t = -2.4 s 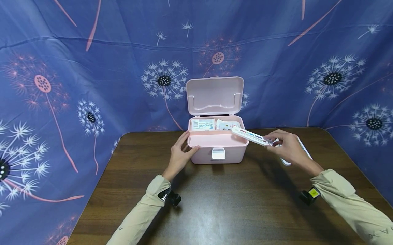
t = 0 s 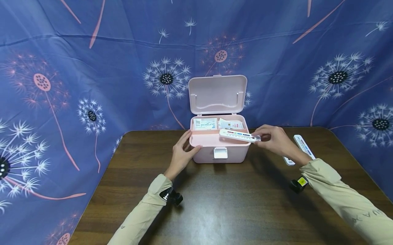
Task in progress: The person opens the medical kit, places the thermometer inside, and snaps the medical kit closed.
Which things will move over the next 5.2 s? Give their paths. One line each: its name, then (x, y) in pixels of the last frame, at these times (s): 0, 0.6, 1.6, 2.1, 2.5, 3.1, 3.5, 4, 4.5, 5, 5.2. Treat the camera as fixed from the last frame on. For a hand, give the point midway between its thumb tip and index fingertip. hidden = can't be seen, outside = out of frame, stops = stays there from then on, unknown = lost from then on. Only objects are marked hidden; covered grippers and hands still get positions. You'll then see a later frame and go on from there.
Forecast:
white thermometer in clear case: (239, 136) (235, 137) (229, 136) (225, 136) (223, 137) stops
right hand: (259, 140) (255, 139) (247, 138) (243, 138) (241, 138) (239, 140) stops

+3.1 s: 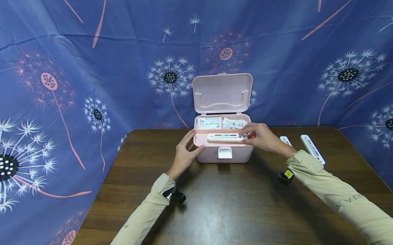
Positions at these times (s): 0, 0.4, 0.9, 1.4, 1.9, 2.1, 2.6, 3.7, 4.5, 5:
right hand: (244, 139) (244, 139) (243, 139) (243, 140) (243, 140) (243, 140) (243, 140) (244, 135) (256, 128) (262, 128)

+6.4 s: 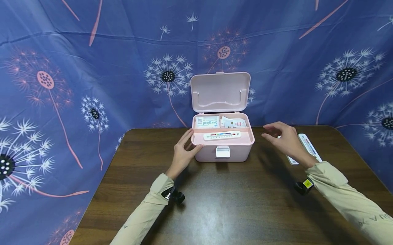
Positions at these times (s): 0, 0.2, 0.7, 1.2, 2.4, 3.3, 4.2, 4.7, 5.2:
white thermometer in clear case: (291, 157) (291, 157) (291, 157) (291, 157) (291, 157) (291, 157) (291, 157) (289, 148) (289, 147)
right hand: (268, 132) (269, 133) (272, 134) (274, 135) (279, 139) (282, 141) (287, 145) (290, 146) (291, 146)

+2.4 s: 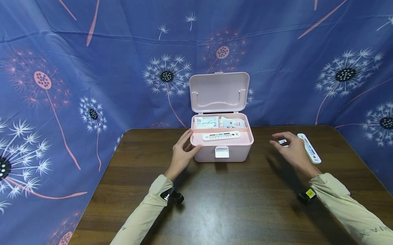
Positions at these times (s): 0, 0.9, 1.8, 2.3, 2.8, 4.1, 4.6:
right hand: (278, 139) (281, 141) (286, 145) (289, 146) (290, 146) (296, 155) (297, 158)

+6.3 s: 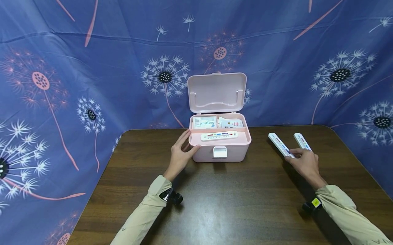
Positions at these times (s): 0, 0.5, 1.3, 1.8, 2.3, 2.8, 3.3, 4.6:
white thermometer in clear case: (281, 146) (279, 145) (276, 144) (275, 143) (274, 141) (273, 139) stops
right hand: (294, 154) (291, 153) (290, 151) (289, 150) (288, 148) (287, 146) (287, 145) (285, 144)

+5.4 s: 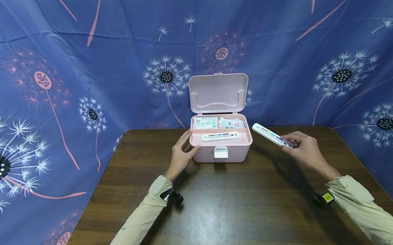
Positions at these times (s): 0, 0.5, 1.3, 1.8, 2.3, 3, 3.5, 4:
white thermometer in clear case: (272, 136) (271, 137) (269, 137) (266, 137) (263, 137) (260, 137) (257, 137) (254, 137)
right hand: (287, 143) (287, 144) (285, 144) (284, 143) (282, 143) (279, 143) (274, 142) (271, 142)

